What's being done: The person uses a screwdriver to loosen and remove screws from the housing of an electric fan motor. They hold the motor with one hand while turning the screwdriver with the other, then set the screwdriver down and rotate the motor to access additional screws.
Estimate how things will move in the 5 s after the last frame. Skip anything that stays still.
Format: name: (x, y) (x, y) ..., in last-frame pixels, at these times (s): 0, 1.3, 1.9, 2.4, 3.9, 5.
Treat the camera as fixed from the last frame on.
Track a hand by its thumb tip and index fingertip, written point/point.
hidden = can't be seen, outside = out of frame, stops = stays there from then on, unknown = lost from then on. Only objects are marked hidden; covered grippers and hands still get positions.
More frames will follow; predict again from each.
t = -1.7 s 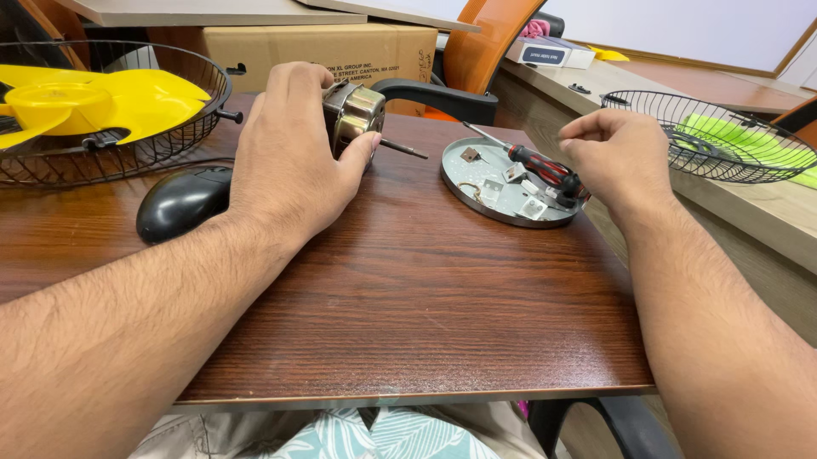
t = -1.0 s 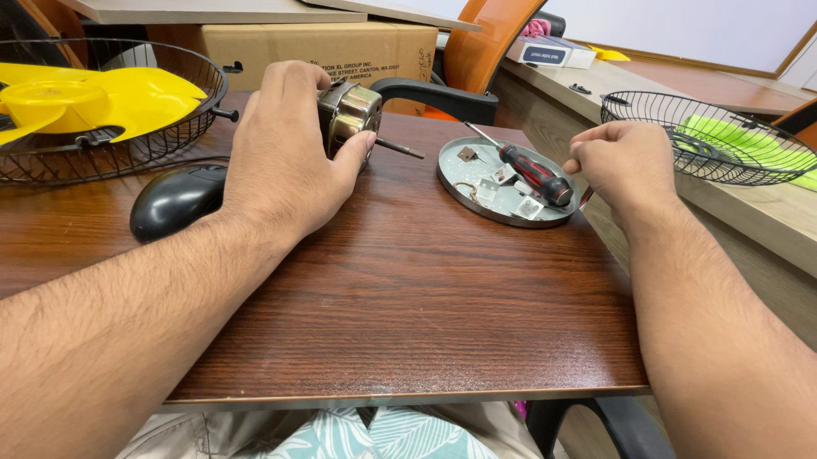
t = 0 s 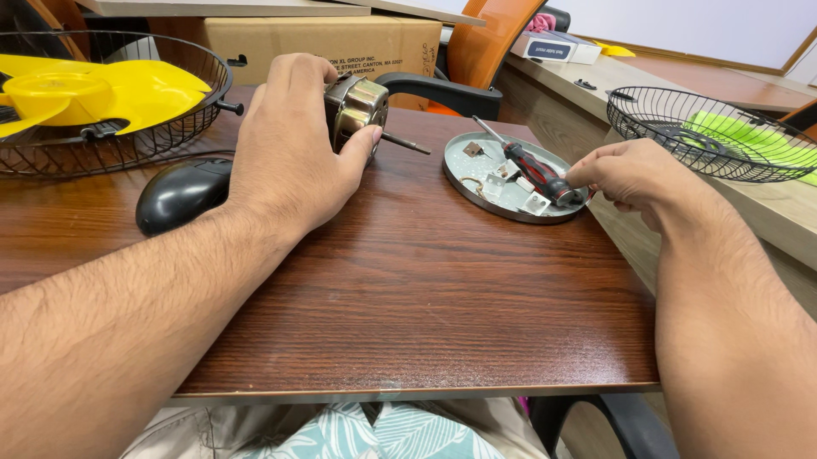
round metal parts tray: (514, 177) (515, 175) (507, 173) (508, 172) (505, 175) (543, 173)
right hand: (570, 183)/(572, 187) (561, 182)/(575, 194) (572, 182)/(574, 183) (566, 177)/(569, 187) (549, 175)/(546, 177) (409, 72)/(413, 72)

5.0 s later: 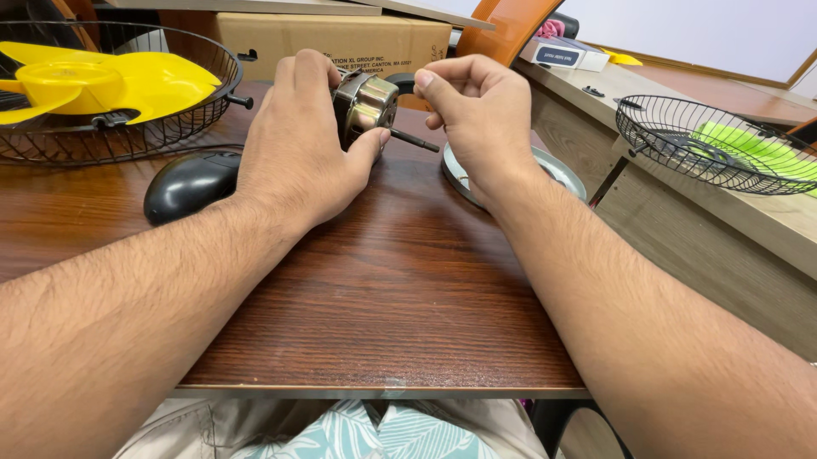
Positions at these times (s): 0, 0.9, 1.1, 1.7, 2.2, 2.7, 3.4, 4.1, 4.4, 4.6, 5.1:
metal fan motor: (363, 108) (373, 120) (376, 120) (364, 110) (367, 113) (369, 118) (375, 121) (377, 119) (359, 115) (354, 114) (361, 120)
left hand: (379, 139)/(332, 78) (403, 155)/(347, 74) (400, 158)/(354, 76) (381, 145)/(326, 58) (387, 138)/(332, 73) (392, 131)/(333, 69) (384, 127)/(344, 80) (403, 145)/(336, 88) (394, 133)/(321, 82) (395, 140)/(316, 78) (385, 140)/(339, 82)
right hand: (418, 73)/(422, 73) (426, 82)/(430, 84) (426, 83)/(431, 80) (408, 94)/(412, 81) (407, 97)/(408, 86) (416, 91)/(417, 91) (421, 97)/(421, 92) (422, 97)/(422, 96) (408, 110)/(406, 108) (400, 112)/(398, 103) (402, 115)/(402, 107)

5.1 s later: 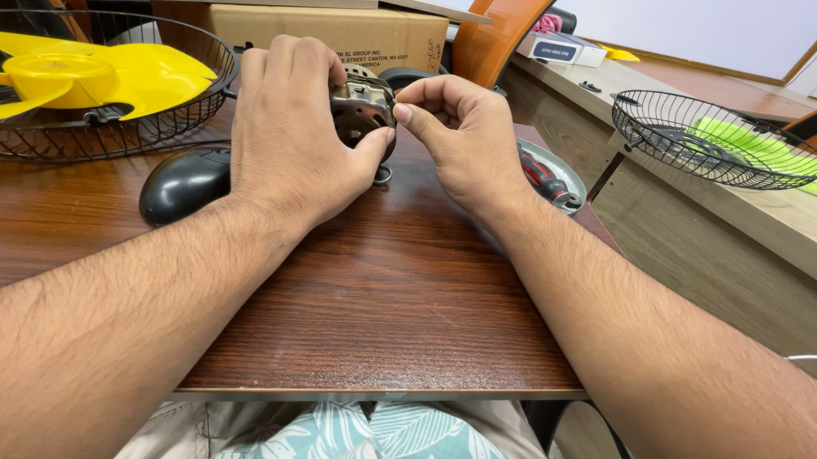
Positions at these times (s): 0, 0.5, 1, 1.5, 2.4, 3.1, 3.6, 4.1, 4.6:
red and black screwdriver: (532, 170) (532, 170) (532, 170) (522, 155) (504, 97) (463, 145) stops
left hand: (382, 135)/(336, 76) (391, 137)/(341, 83) (384, 134)/(344, 81) (386, 135)/(353, 82) (377, 142)/(347, 65) stops
right hand: (399, 110)/(399, 102) (395, 108)/(398, 98) (398, 110)/(393, 90) (493, 153)/(506, 139) (512, 68)/(497, 66) (455, 165)/(461, 141) (451, 172)/(455, 147) (459, 149)/(459, 130) (456, 144)/(465, 153)

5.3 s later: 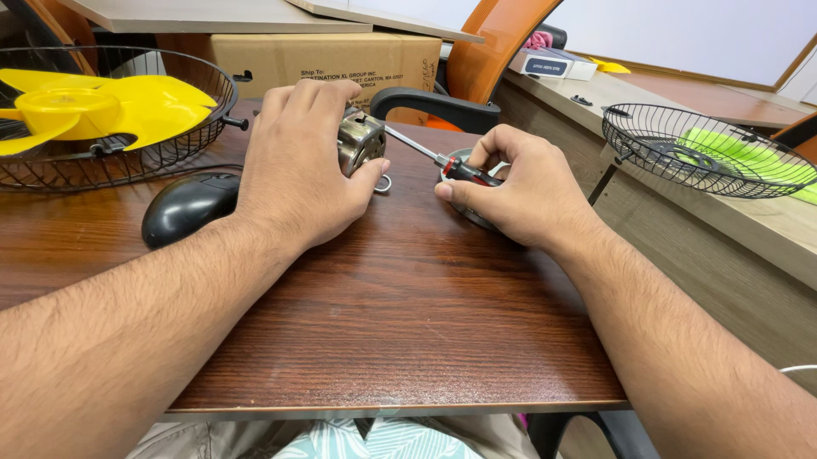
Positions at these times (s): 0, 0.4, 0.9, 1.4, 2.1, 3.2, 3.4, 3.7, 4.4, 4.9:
red and black screwdriver: (460, 170) (460, 169) (458, 168) (458, 169) (465, 161) (513, 162) (507, 167) (501, 169) (493, 168) (491, 169)
black computer mouse: (193, 209) (193, 209) (193, 209) (193, 209) (193, 209) (193, 209) (215, 197) (245, 182) stops
left hand: (377, 166)/(352, 88) (376, 167)/(352, 90) (376, 165)/(350, 94) (375, 167)/(351, 98) (383, 166)/(337, 91) (309, 102)/(283, 107) (278, 144)/(256, 127) (261, 187)/(244, 152) (267, 192)/(244, 158) (275, 194)/(247, 159)
right hand: (444, 186)/(479, 176) (445, 181)/(479, 176) (445, 173)/(469, 180) (454, 162)/(468, 186) (459, 168)/(481, 170) (501, 171)/(524, 165) (495, 175)/(518, 168) (489, 177)/(511, 168) (479, 173)/(502, 167) (478, 177)/(499, 171)

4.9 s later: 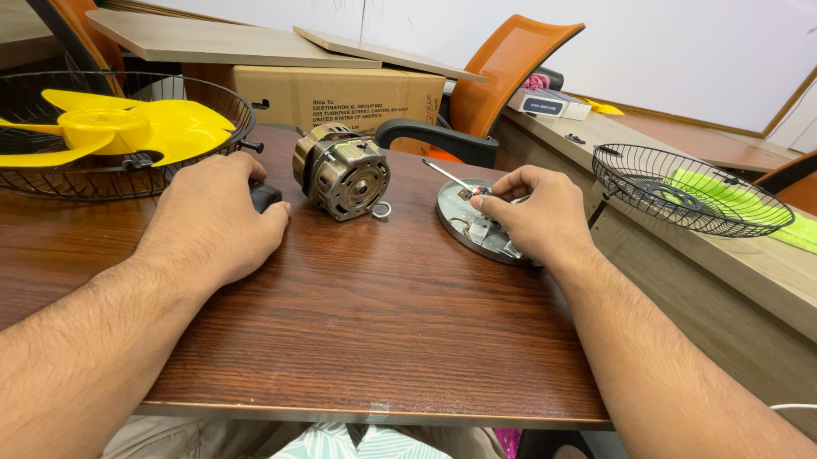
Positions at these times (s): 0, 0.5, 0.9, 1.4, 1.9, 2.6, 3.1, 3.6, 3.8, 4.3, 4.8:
black computer mouse: (258, 200) (262, 198) (266, 196) (270, 196) (270, 196) (276, 194) (273, 197) (271, 198) stops
left hand: (279, 213)/(255, 178) (292, 210)/(261, 173) (298, 211)/(262, 168) (309, 214)/(273, 162) (312, 214)/(265, 162) (298, 213)/(264, 174) (293, 214)/(258, 175) (287, 217)/(253, 176) (285, 216)/(249, 177) stops

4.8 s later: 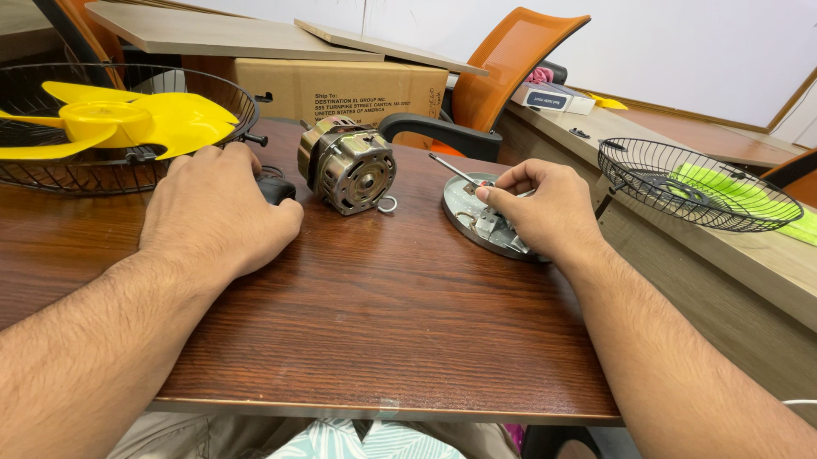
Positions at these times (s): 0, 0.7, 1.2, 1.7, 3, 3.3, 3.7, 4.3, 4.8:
red and black screwdriver: (493, 193) (493, 192) (494, 192) (494, 193) (493, 192) (493, 193) (494, 193) (492, 160) (483, 182)
left hand: (284, 209)/(245, 172) (286, 209)/(247, 171) (287, 210)/(246, 168) (288, 210)/(250, 167) (285, 204)/(261, 165) (285, 205)/(265, 166) (285, 203)/(263, 162) stops
right hand: (481, 195)/(500, 194) (481, 194)/(500, 195) (483, 195)/(502, 194) (482, 196)/(501, 195) (482, 194)/(501, 194) (483, 195)/(500, 195) (483, 193)/(500, 194) (474, 184)/(496, 167) (486, 195)/(482, 182)

